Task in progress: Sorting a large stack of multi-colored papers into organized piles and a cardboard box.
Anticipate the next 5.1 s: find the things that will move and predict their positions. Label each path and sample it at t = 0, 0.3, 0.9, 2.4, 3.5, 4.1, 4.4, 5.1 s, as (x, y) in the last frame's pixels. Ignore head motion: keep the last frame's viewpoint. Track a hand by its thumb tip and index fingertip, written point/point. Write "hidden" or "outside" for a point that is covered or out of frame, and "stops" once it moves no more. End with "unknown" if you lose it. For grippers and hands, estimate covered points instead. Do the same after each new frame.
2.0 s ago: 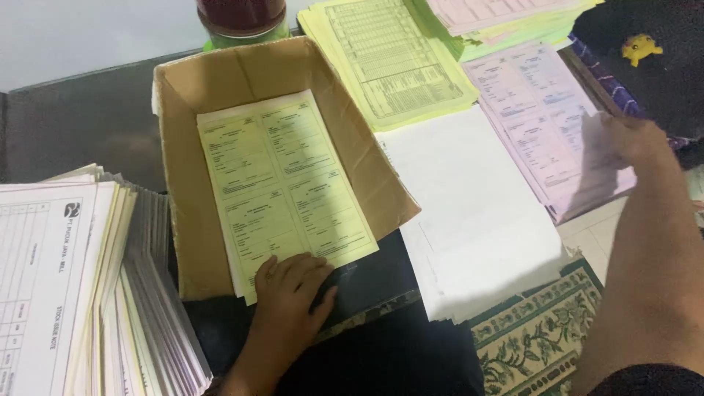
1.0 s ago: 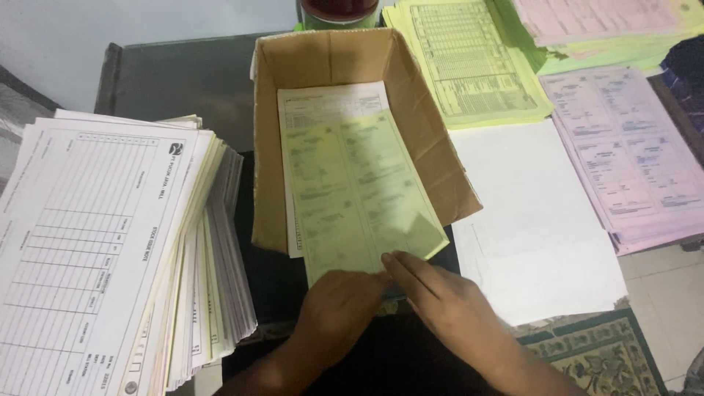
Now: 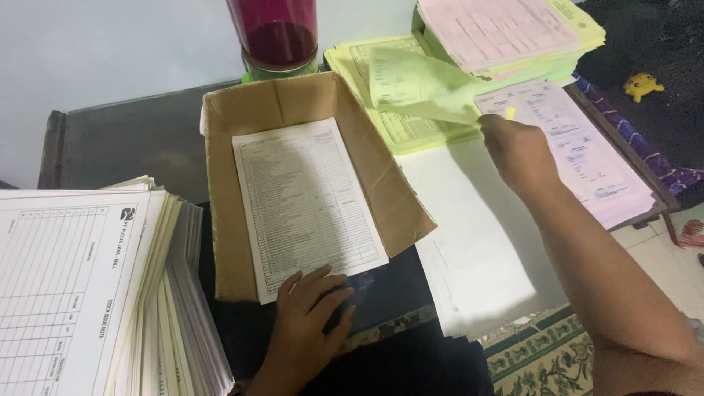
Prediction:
yellow four-panel form sheet: (429, 90) (409, 97) (405, 92) (411, 100) stops
white checklist table sheet: (308, 205) (308, 205) (308, 205) (376, 246) (516, 252) (512, 240) (497, 242) (498, 227)
left hand: (352, 315)/(351, 296) (353, 314)/(350, 293) (339, 302)/(337, 281) (409, 378)/(409, 378) (481, 363)/(473, 312) (471, 339)/(469, 297) (466, 332)/(466, 298) (464, 320)/(476, 309)
right hand: (490, 141)/(483, 121) (468, 139)/(460, 127) (455, 152)/(442, 122) (450, 284)/(450, 289) (594, 285)/(597, 269) (596, 289)/(602, 283) (566, 325)/(562, 308) (587, 298)/(579, 264)

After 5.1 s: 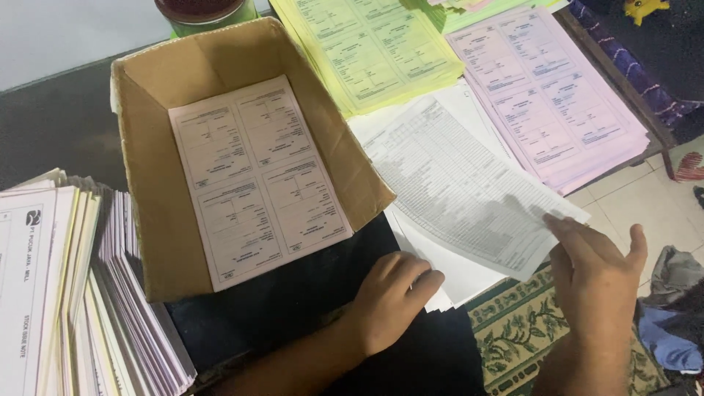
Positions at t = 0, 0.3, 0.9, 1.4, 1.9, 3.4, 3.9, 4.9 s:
white checklist table sheet: (468, 185) (449, 194) (457, 186) (444, 190) stops
pink four-panel form sheet: (256, 179) (256, 179) (256, 179) (256, 179) (254, 183) hidden (538, 91) (505, 105)
left hand: (429, 286)/(440, 275) (430, 285)/(434, 280) (431, 285)/(441, 276) (369, 288)/(376, 277) (279, 266)/(280, 245) (307, 279)/(307, 261) (320, 278)/(322, 261) (289, 263)/(286, 241)
right hand: (561, 253)/(554, 218) (499, 280)/(488, 250) (509, 270)/(484, 222) (459, 295)/(458, 243) (453, 279)/(451, 246) unknown

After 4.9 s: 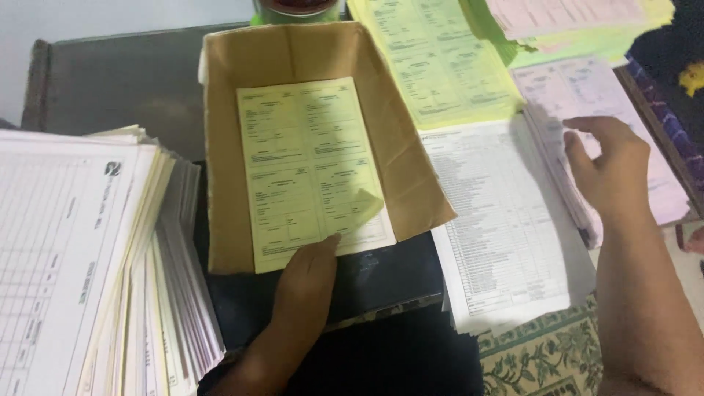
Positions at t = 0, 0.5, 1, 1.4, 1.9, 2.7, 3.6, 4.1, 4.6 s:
yellow four-panel form sheet: (310, 171) (304, 195) (305, 188) (339, 194) (418, 59) (429, 58) (437, 65) stops
white two-section form sheet: hidden (276, 103) (276, 103) (276, 103) (276, 103) (276, 103) (304, 182) (322, 226) (394, 251)
left hand: (333, 261)/(336, 239) (335, 283)/(332, 260) (343, 286)/(302, 277) (328, 284)/(303, 245) (331, 267)/(324, 235) (346, 272)/(344, 252) (324, 264)/(318, 252) (357, 314)/(351, 307) (260, 322)/(305, 297)
right hand: (573, 143)/(570, 126) (354, 298)/(333, 284) (382, 256)/(367, 247) (421, 224)/(410, 227) (504, 89)/(499, 78) (478, 112)/(474, 100) (490, 273)/(478, 216) (370, 306)/(354, 281) (448, 314)/(445, 306)

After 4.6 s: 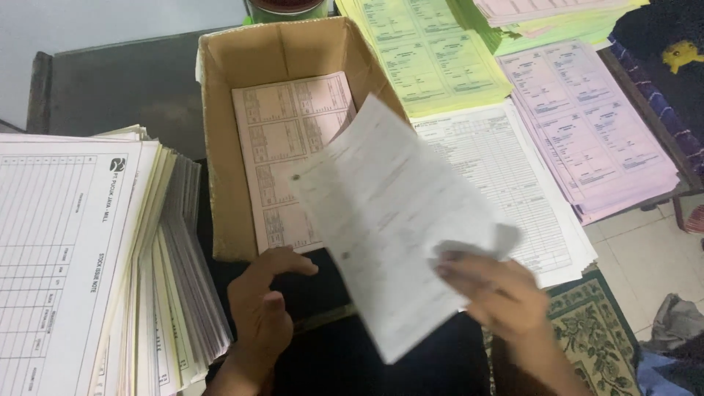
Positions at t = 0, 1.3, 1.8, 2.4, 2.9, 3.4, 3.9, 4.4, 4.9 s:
white two-section form sheet: (398, 225) (497, 202) (501, 194) stops
pink eight-panel form sheet: (295, 154) (295, 154) (295, 154) (317, 162) (321, 168) (354, 202) (493, 282) (647, 136) (609, 114)
left hand: (269, 293)/(311, 275) (347, 272)/(346, 258) (343, 258)/(344, 240) (331, 250)/(332, 233) (336, 254)/(327, 240) (375, 302)/(380, 284) (351, 297)/(348, 284) (348, 264)/(342, 246) (345, 259)/(334, 237)
right hand: (451, 291)/(449, 284) (558, 300)/(547, 236) (500, 267)/(501, 242) (501, 249)/(506, 225) (491, 266)/(486, 246) (417, 303)/(415, 291) (563, 269)/(541, 271) (700, 209)/outside (645, 193)/(655, 170)

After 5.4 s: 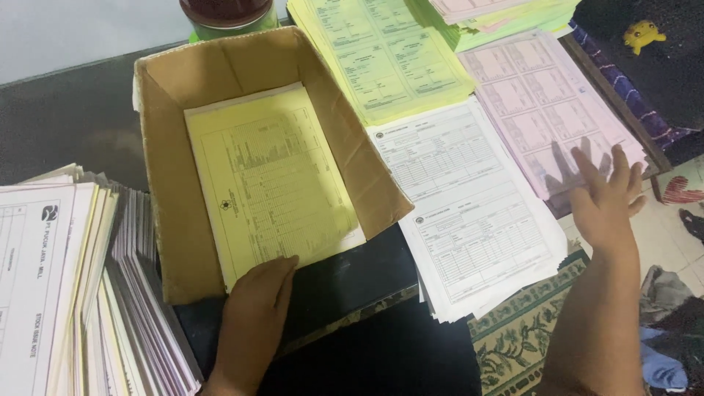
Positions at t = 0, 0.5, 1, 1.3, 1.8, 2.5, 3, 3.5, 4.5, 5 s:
yellow single-table form sheet: (273, 185) (271, 183) (269, 199) (295, 190) (373, 101) (406, 79) (391, 54) (384, 51) stops
left hand: (295, 279)/(294, 264) (289, 283)/(283, 271) (308, 300)/(302, 292) (319, 313)/(286, 284) (299, 294)/(278, 255) (306, 287)/(290, 261) (308, 285)/(297, 265) (304, 283)/(298, 261) (284, 279)/(281, 257) (289, 282)/(283, 277)
right hand: (570, 195)/(578, 156) (442, 323)/(408, 312) (329, 298)/(304, 264) (350, 302)/(325, 265) (449, 196)/(437, 136) (454, 146)/(447, 91) (434, 118)/(433, 89) (425, 111)/(425, 86) (447, 167)/(429, 133) (356, 290)/(332, 258)

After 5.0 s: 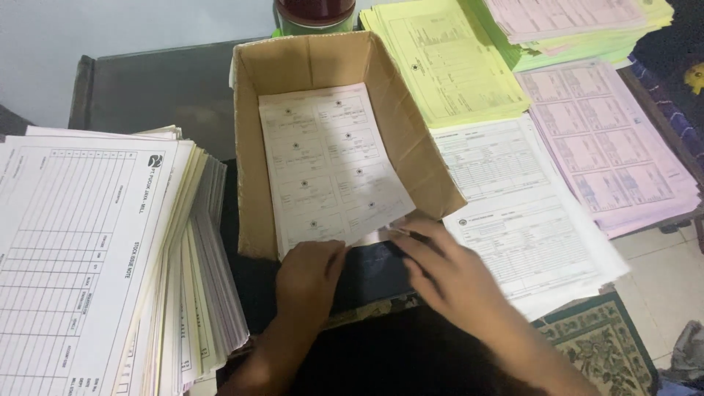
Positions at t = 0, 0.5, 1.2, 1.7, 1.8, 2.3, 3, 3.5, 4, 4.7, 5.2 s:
white eight-panel form sheet: (332, 171) (361, 207) (534, 252) (568, 234) (570, 221) (566, 215) (515, 210) stops
left hand: (344, 255)/(340, 248) (367, 300)/(345, 276) (463, 333)/(475, 314) (475, 311)/(485, 302) (478, 310)/(488, 301) (482, 295)/(490, 290) (475, 287)/(480, 272) (494, 314)/(494, 267) (503, 324)/(496, 259) (482, 326)/(488, 284) (379, 276)/(375, 247)
right hand: (409, 268)/(391, 236) (399, 266)/(390, 251) (582, 258)/(608, 247) (618, 270)/(663, 276) (601, 269)/(634, 267) (616, 299)/(602, 260) (567, 293)/(560, 259) (583, 296)/(567, 257) (504, 290)/(508, 243) (504, 271)/(510, 242) (506, 259)/(508, 245)

